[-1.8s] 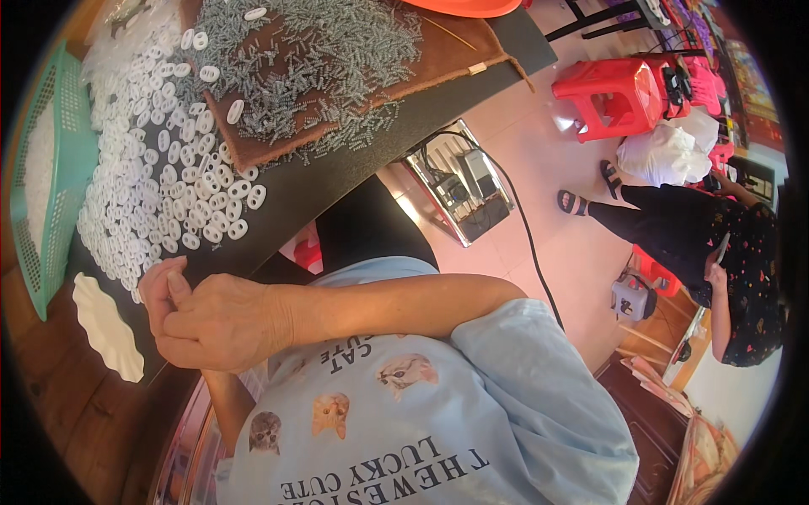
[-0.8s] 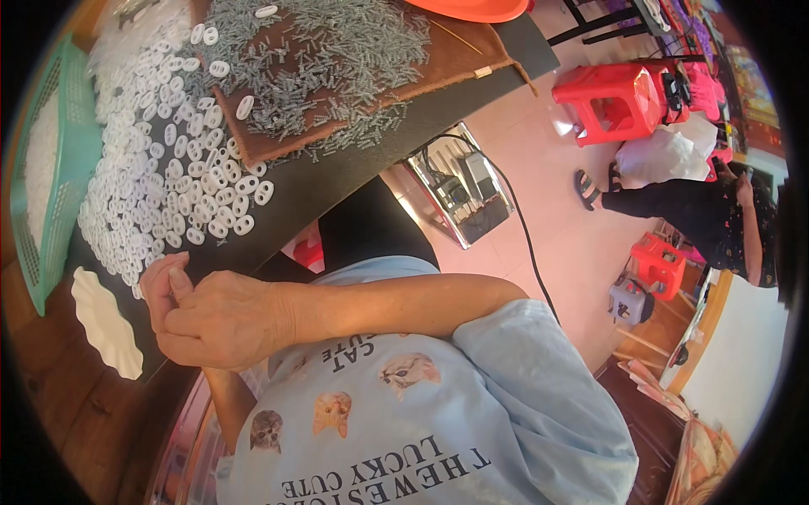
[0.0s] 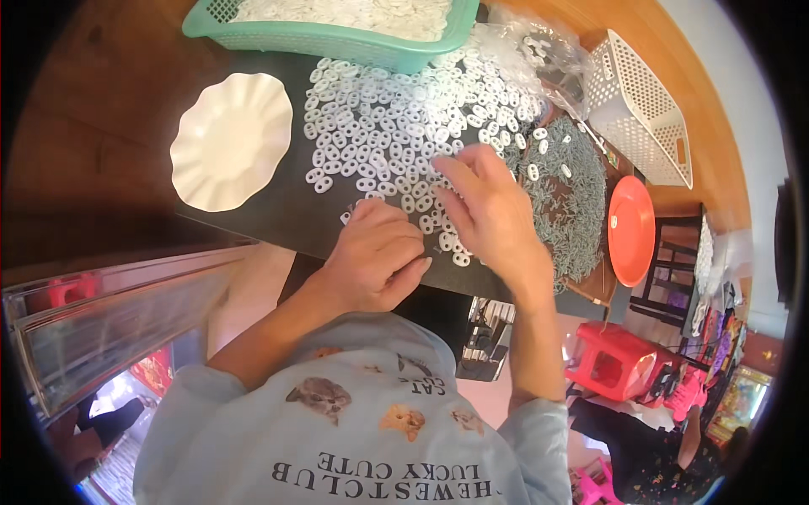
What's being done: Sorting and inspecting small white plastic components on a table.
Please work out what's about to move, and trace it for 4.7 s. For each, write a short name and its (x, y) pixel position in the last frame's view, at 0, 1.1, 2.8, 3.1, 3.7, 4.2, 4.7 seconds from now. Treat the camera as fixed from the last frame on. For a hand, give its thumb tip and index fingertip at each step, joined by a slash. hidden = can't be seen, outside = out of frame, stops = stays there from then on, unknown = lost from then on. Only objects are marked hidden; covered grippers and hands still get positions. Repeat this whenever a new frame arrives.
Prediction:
white plastic cord-lock plunger: hidden hidden (423, 201) (431, 214) (446, 241) (455, 252) (451, 249)
left hand: (419, 259)/(419, 252) (416, 258)/(415, 254) (416, 208)/(417, 219) (412, 203)/(418, 234) (441, 232)/(433, 249) (447, 256)/(443, 262) (442, 253)/(438, 258)
right hand: (456, 185)/(452, 163) (449, 182)/(454, 170) (438, 218)/(433, 216) (439, 237)/(446, 222) (453, 254)/(459, 253) (579, 195)/(580, 191) (571, 192)/(575, 187)

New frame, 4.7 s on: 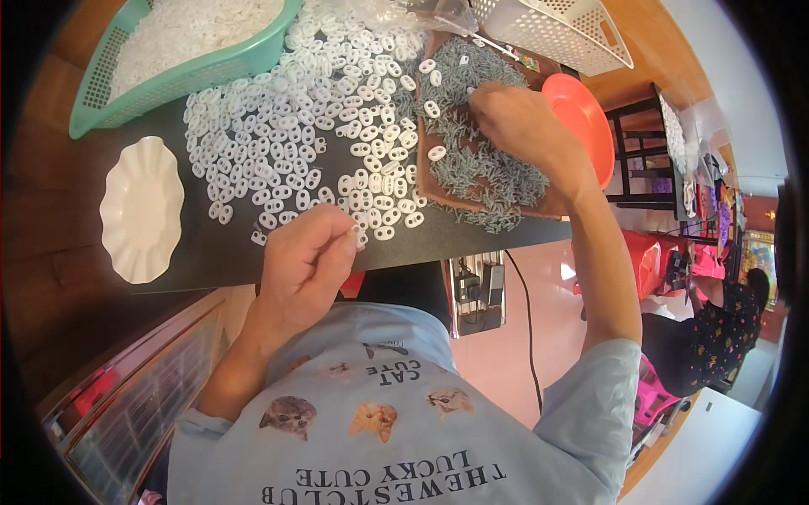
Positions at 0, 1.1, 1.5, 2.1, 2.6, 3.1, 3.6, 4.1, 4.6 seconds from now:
white plastic cord-lock plunger: (356, 229) (360, 198) (365, 209) stops
left hand: (347, 237)/(347, 242) (343, 199)/(370, 194) (347, 207)/(369, 202) (363, 212)/(375, 220) (366, 212)/(381, 221) unknown
right hand: (486, 112)/(490, 106) (370, 177)/(362, 162) (379, 193)/(379, 185) (386, 196)/(394, 199) (389, 201)/(401, 203) (392, 199)/(404, 203) (382, 199)/(397, 206) (376, 195)/(392, 204) (371, 204)/(384, 215)

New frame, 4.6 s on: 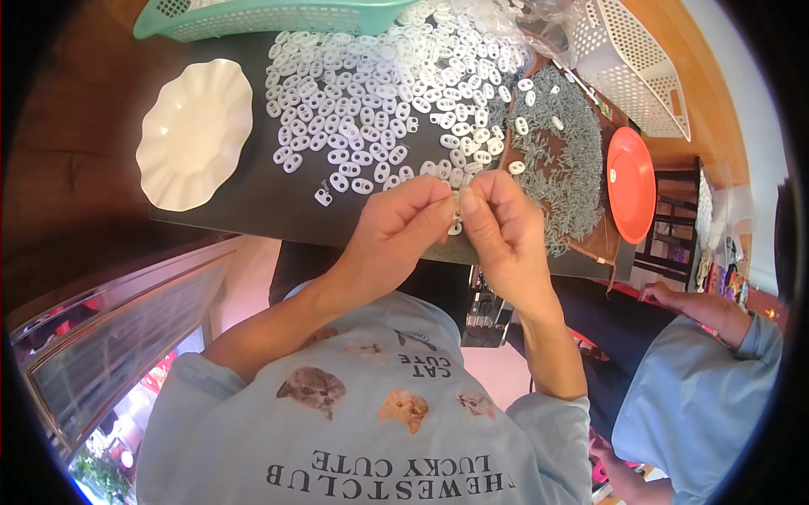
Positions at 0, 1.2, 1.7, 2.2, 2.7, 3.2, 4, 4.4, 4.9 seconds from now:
white plastic cord-lock plunger: (456, 198) (449, 198) (446, 196) (427, 166) (423, 165) (430, 167) (437, 177) (447, 194) (448, 196)
white oval two-hole cord-lock shell: hidden hidden hidden hidden hidden (444, 62) (473, 174) (475, 191) (473, 194)
left hand: (449, 204)/(455, 218) (440, 206)/(446, 224) (440, 205)/(445, 220) (422, 172)/(429, 186) (416, 169)/(421, 188) (415, 172)/(430, 182) (422, 175)/(433, 189) (437, 199)/(440, 214) (437, 199)/(439, 215)
right hand: (463, 198)/(468, 212) (460, 196)/(466, 212) (453, 197)/(462, 211) (462, 81)/(464, 67) (451, 79)/(452, 70) (440, 80)/(441, 75) (484, 176)/(473, 180) (485, 196)/(477, 198) (482, 199)/(476, 200)

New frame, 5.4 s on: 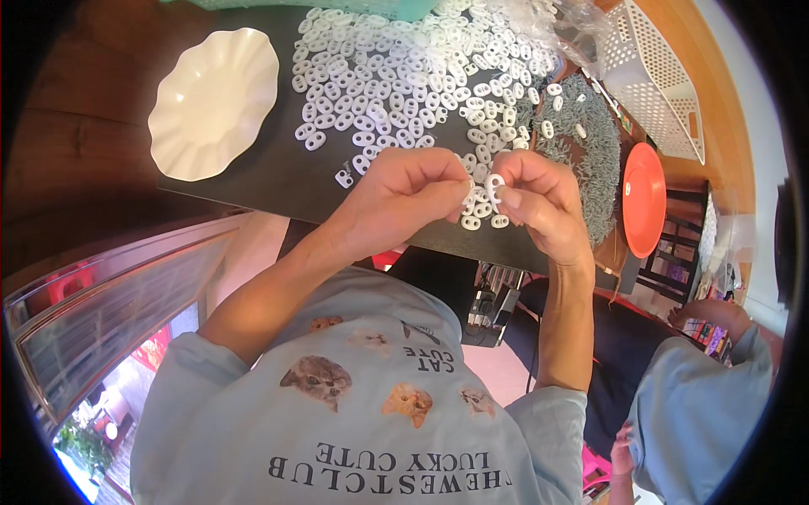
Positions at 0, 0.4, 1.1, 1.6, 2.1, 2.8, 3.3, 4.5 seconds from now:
white plastic cord-lock plunger: (471, 184) (472, 181) (475, 182) (477, 184) (475, 187) (472, 195) (478, 212) hidden
white oval two-hole cord-lock shell: (496, 188) (494, 184) (500, 187) (499, 188) (491, 188) (482, 186) (486, 207) hidden
left hand: (460, 191)/(461, 206) (461, 188)/(462, 203) (469, 186)/(470, 202) (469, 190)/(474, 204) (473, 191)/(474, 211) (468, 184)/(477, 202) (476, 192)/(471, 209) (475, 208)/(471, 231)
right hand: (504, 194)/(499, 193) (503, 194)/(497, 191) (510, 191)/(503, 193) (515, 188)/(504, 195) (503, 190)/(495, 193) (463, 205)/(481, 190) (475, 220)/(488, 193) (457, 235)/(485, 217)

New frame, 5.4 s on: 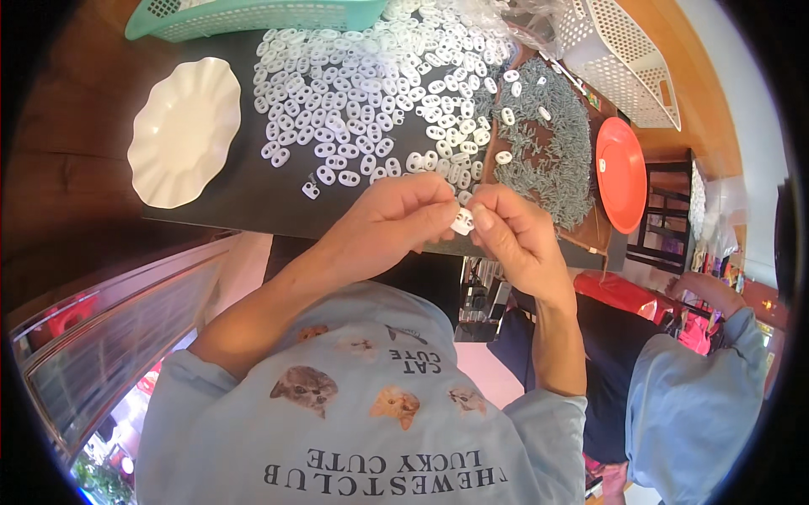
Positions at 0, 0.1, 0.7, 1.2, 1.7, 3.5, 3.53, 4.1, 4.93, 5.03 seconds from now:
white plastic cord-lock plunger: (460, 226) (471, 218) (563, 194) (614, 182) stops
white oval two-hole cord-lock shell: (465, 220) (476, 213) (566, 192) (615, 181) stops
white plastic cord-lock plunger: hidden hidden hidden hidden hidden (426, 202) (427, 203) (442, 205) (430, 198) (428, 197)
left hand: (456, 210)/(453, 228) (450, 210)/(447, 227) (408, 218)/(411, 184) (406, 218)/(405, 191) (404, 214)/(404, 193) (418, 219)/(414, 211) (418, 219)/(415, 212) (436, 224)/(434, 220) (420, 203)/(416, 211) (420, 200)/(419, 207)
right hand: (477, 215)/(469, 221) (492, 208)/(481, 213) (594, 146)/(589, 152) (439, 108)/(433, 90) (442, 81)/(435, 65) (435, 210)/(446, 203) (436, 211)/(447, 204) (449, 211)/(454, 206) (546, 138)/(549, 139) (555, 138)/(558, 141)

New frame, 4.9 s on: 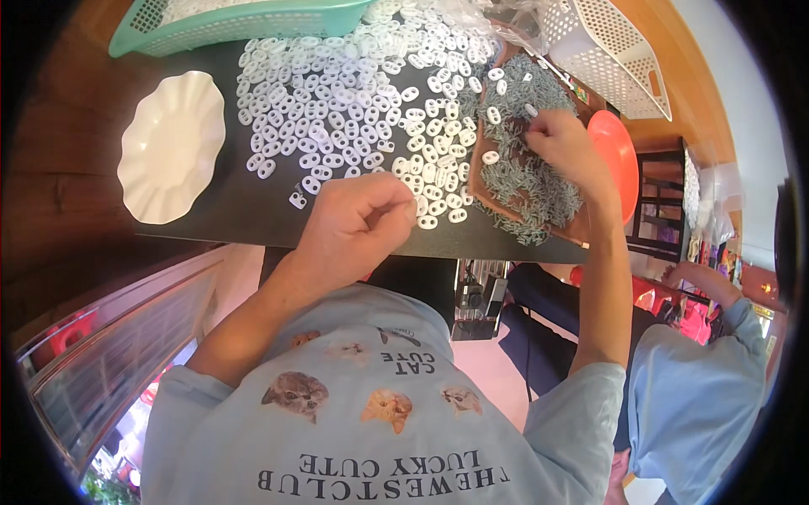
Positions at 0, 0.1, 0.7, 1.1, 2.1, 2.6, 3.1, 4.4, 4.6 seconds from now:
white plastic cord-lock plunger: (416, 203) (415, 202) (434, 179) (434, 182) (435, 190) (433, 196) (419, 196) (392, 176) (394, 173)
small gray spring: hidden hidden (459, 165) (468, 160) (439, 174) (437, 178) hidden hidden hidden
left hand: (406, 209)/(403, 217) (406, 206)/(406, 213) (424, 173)/(447, 172) (420, 174)/(440, 181) (425, 195)/(435, 203) (424, 197)/(431, 209) (413, 202)/(413, 221) (386, 180)/(384, 201) (386, 177)/(392, 194)
right hand: (534, 136)/(538, 136) (543, 135)/(546, 138) (469, 171)/(478, 173) (468, 169)/(470, 167) (444, 176)/(443, 185) (443, 181)/(444, 194) (427, 194)/(436, 209) (419, 93)/(423, 86) (420, 87)/(425, 82)

